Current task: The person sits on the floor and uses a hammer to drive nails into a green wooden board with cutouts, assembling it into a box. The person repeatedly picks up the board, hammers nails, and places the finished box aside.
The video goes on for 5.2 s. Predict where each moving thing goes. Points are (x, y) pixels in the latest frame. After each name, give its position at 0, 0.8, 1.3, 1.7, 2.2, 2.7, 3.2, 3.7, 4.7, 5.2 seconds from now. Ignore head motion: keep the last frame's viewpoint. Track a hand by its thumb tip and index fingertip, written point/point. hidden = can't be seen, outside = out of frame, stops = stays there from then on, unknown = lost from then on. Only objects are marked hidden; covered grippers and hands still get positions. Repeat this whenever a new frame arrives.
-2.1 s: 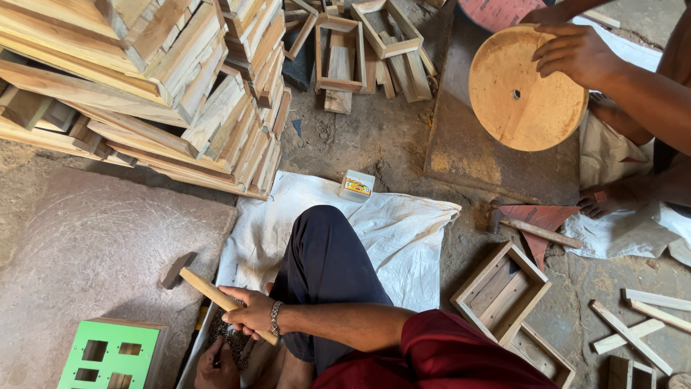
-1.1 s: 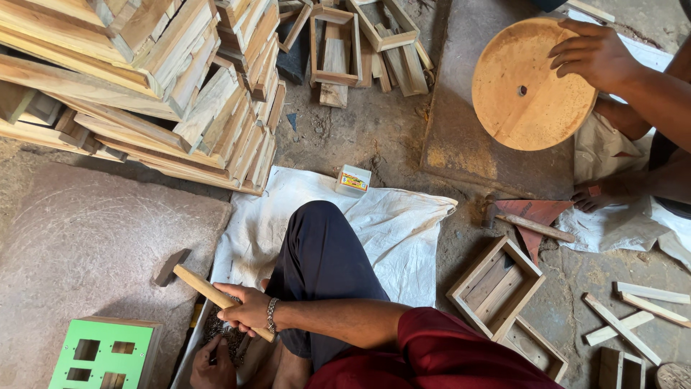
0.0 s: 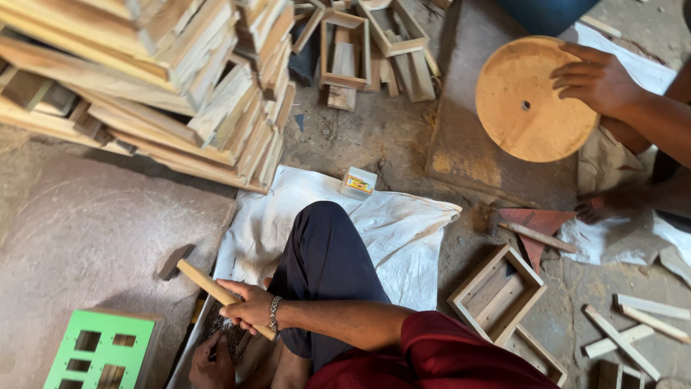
wooden-handled hammer: (214, 289) (233, 272) (232, 266) (230, 267) (153, 329) (82, 356) (81, 362) (77, 365) (181, 319) (215, 333)
wooden box with green cutout panel: (105, 352) (105, 352) (105, 352) (105, 352) (105, 352) (105, 352) (105, 352) (105, 352) (105, 338) (116, 333)
left hand: (223, 336)/(218, 332) (81, 352)/(75, 353) (56, 365)/(49, 363) (59, 361)/(50, 360) (60, 359)/(48, 359) (61, 360)/(12, 383) (64, 360)/(12, 386) (61, 365)/outside (64, 366)/(32, 378) (89, 366)/(75, 373)
right hand: (225, 316)/(220, 282) (235, 292)/(234, 260) (237, 286)/(234, 254) (236, 284)/(232, 254) (194, 347)/(162, 326) (131, 362)/(90, 352) (133, 364)/(90, 357) (132, 369)/(88, 362) (218, 344)/(196, 317) (248, 352)/(222, 331)

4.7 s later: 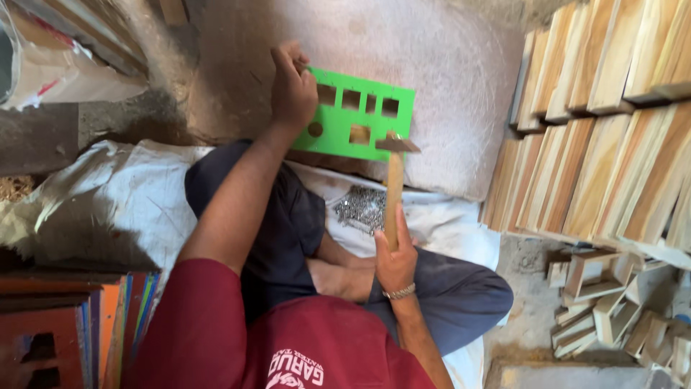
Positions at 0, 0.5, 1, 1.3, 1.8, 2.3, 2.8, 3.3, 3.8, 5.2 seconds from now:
wooden-handled hammer: (394, 192) (401, 234) (350, 133) (383, 177) (406, 223) (399, 221) (492, 239) (438, 230) (402, 215) (386, 226)
wooden box with green cutout panel: (352, 116) (358, 125) (351, 123) (351, 125) (347, 125) (428, 141) (427, 161) (407, 135) outside hidden
left hand: (304, 72)/(297, 48) (314, 100)/(302, 86) (309, 98)/(298, 86) (308, 99)/(296, 86) (311, 105)/(294, 86) (400, 133)/(424, 67) (417, 159)/(431, 118) (402, 128)/(391, 90) outside outside
right hand: (379, 232)/(401, 207) (388, 268)/(408, 243) (351, 168)/(359, 134) (371, 214)/(394, 184) (391, 240)/(416, 215) (385, 242)/(407, 215) (456, 279)/(500, 265) (419, 249)/(449, 222) (392, 229)/(409, 205) (382, 238)/(390, 212)

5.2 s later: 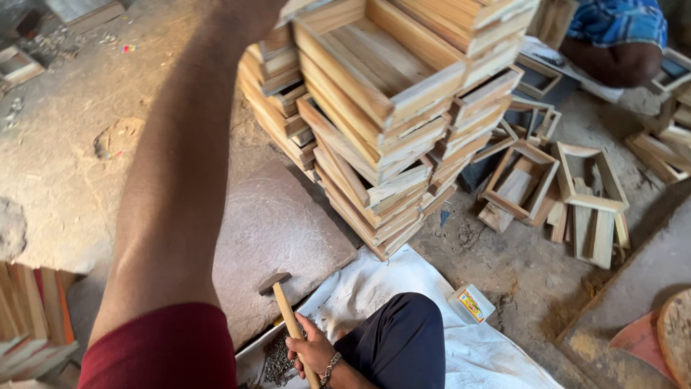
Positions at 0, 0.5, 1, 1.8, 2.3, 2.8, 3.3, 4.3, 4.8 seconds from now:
wooden-handled hammer: (294, 328) (289, 319) (300, 299) (306, 298) (282, 235) (290, 324) (238, 335) (324, 292) (334, 255)
open plain wooden box: hidden hidden (155, 311) (180, 284) (169, 294) (165, 295) (202, 272) (232, 275) (224, 288)
left hand: outside (209, 90)/(184, 75) (227, 294)/(215, 301) (183, 287)/(173, 274) (178, 292)/(174, 282) (185, 298)/(161, 276) (198, 300)/(174, 296) (212, 282)/(204, 283) outside
right hand: (289, 342)/(296, 314) (286, 333)/(291, 308) (291, 312)/(301, 287) (295, 313)/(298, 303) (259, 285)/(272, 259) (286, 349)/(286, 310) (250, 374)/(242, 335) (314, 319)/(320, 280) (330, 285)/(339, 254)

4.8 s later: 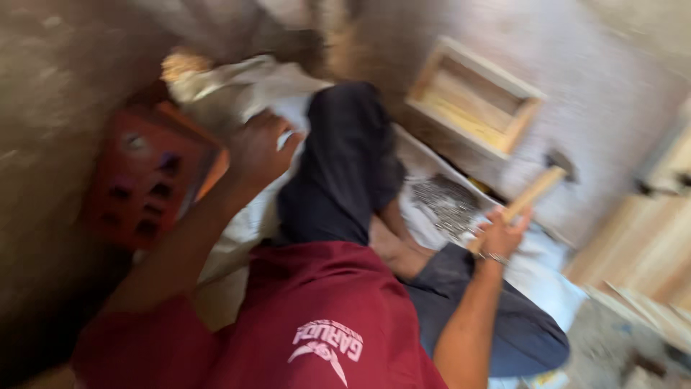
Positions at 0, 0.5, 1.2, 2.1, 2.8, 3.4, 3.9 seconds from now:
wooden-handled hammer: (524, 200) (509, 191) (516, 204) (530, 179) stops
red cutout panel: (146, 178) (126, 194) (373, 104) (477, 78) (467, 68) (468, 69) (466, 57)
left hand: (302, 135)/(291, 129) (180, 208)/(149, 203) (358, 177)/(352, 154) (426, 64)/(425, 55) (434, 42)/(434, 38) (443, 48)/(436, 51) (439, 43)/(441, 45)
right hand: (497, 210)/(529, 207) (481, 201)/(515, 195) (483, 216)/(519, 214) (483, 147)/(507, 122) (479, 137)/(494, 122) (477, 129)/(497, 113) (415, 95)/(423, 75)

